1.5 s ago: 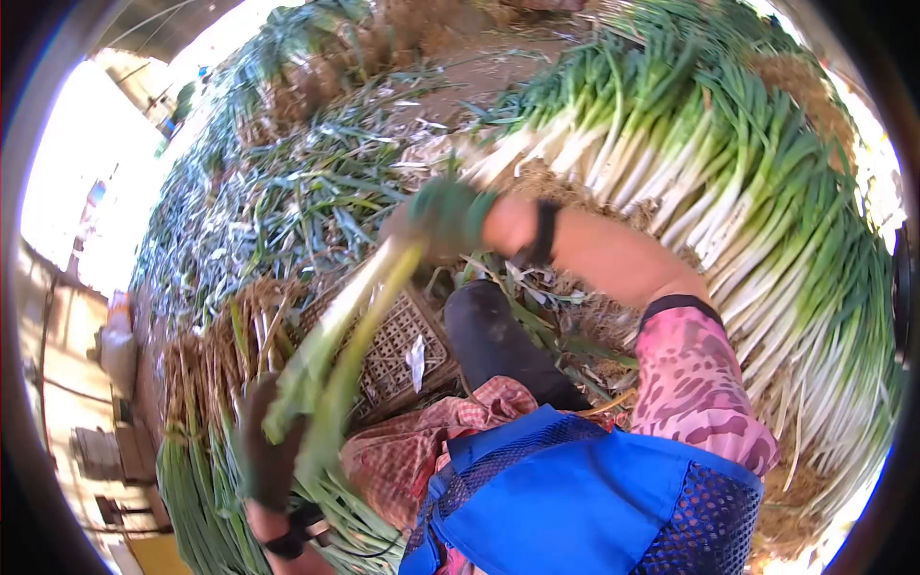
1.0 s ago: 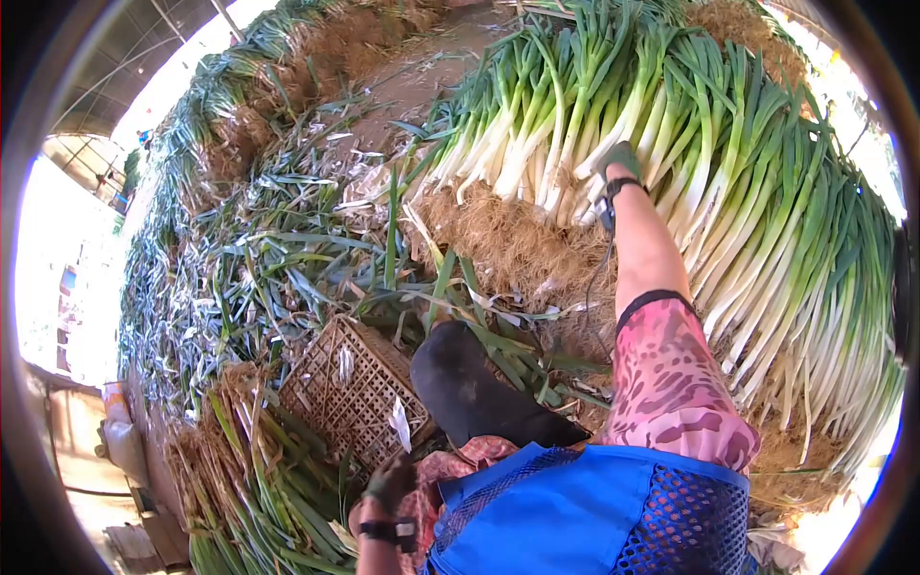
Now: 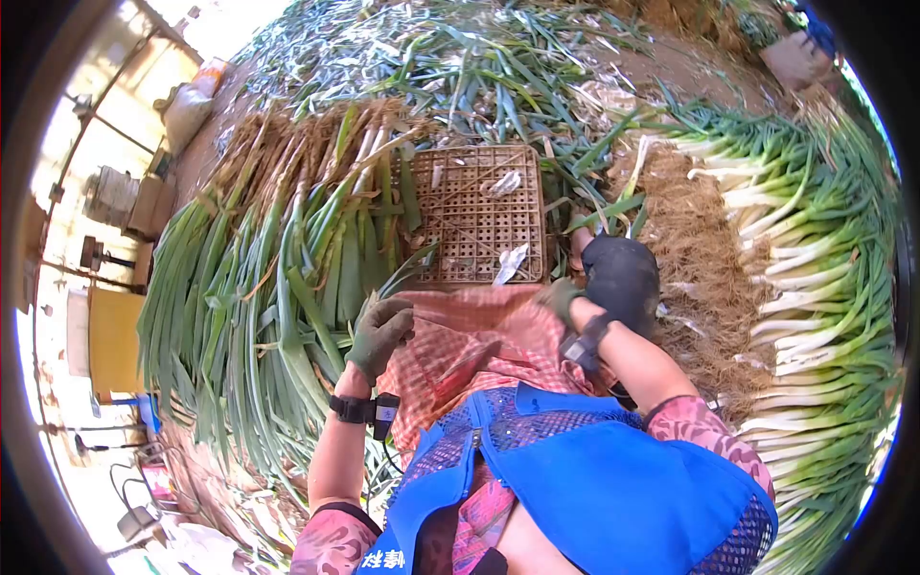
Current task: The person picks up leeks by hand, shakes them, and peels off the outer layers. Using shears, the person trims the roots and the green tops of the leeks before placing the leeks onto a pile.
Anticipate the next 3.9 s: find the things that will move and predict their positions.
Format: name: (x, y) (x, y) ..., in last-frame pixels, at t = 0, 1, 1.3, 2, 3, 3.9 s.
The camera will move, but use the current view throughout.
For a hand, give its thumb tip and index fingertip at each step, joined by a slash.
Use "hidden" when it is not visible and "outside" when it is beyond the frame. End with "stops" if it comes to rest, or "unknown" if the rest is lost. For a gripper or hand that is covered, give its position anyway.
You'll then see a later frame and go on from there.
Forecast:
metal leek-cleaning tool: hidden (460, 240) (453, 241) (482, 245) stops
bundle of unpeeled leeks: (280, 237) (280, 237) (280, 237) (280, 237) (277, 250) (306, 267)
long thick leek: (331, 223) (331, 223) (331, 223) (331, 223) (331, 223) (385, 250)
left hand: (409, 313)/(413, 306) (460, 343)/(455, 340) (472, 345)/(456, 338) (237, 270)/(220, 277) (245, 267)/(243, 283) (315, 293)/(297, 283)
right hand: (546, 302)/(545, 302) (454, 271)/(460, 259) (418, 287)/(436, 272) (374, 195)/(378, 168) (273, 186)/(282, 180) (254, 200)/(256, 189)

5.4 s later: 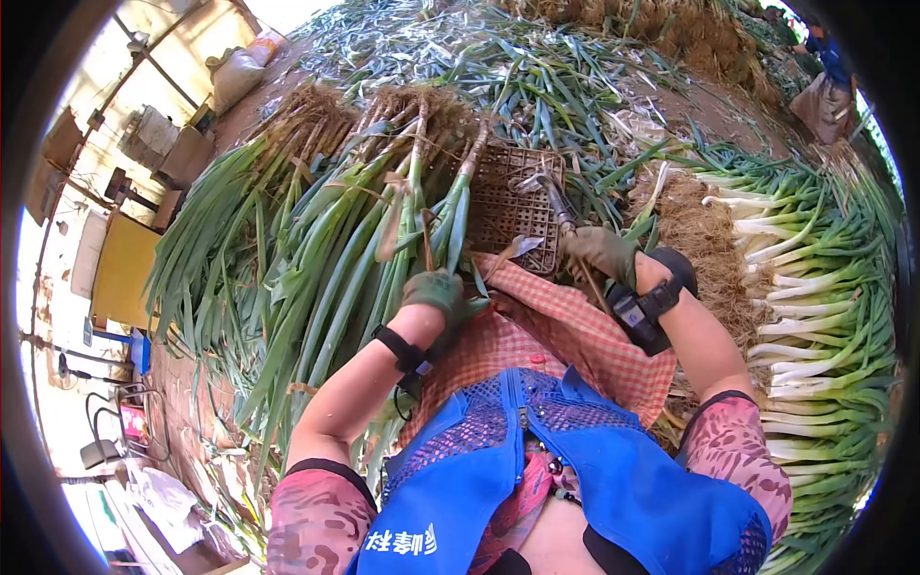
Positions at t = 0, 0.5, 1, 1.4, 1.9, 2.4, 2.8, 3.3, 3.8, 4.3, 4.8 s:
metal leek-cleaning tool: (563, 218) (537, 277) (541, 271) (539, 272) (547, 304) (535, 286) (533, 223) (536, 218) (546, 276) (553, 297) (537, 247)
single leek: (457, 198) (457, 198) (490, 197) (509, 221) (531, 223) (517, 234) (518, 231) (518, 232) (524, 233) (522, 229) (513, 237)
long thick leek: (413, 204) (451, 232) (451, 232) (451, 232) (451, 232) (451, 232) (451, 232) (451, 232) (489, 246) (519, 247) (514, 250)
left hand: (466, 301)/(454, 288) (534, 273)/(529, 277) (476, 219)/(469, 217) (502, 251)/(492, 247) (510, 256)/(499, 259) (507, 262)/(493, 261) (506, 264)/(494, 262) (501, 259)/(500, 264) (499, 261)/(474, 256) (517, 257)/(502, 261) (505, 258)/(496, 258)
right hand: (561, 241)/(562, 254) (534, 311)/(544, 296) (536, 298)/(556, 274) (539, 303)/(541, 288) (557, 333)/(563, 313) (538, 303)/(546, 294) (527, 228)/(537, 228) (529, 239)/(538, 248) (543, 294)/(548, 289) (557, 323)/(561, 307) (535, 266)/(547, 265)

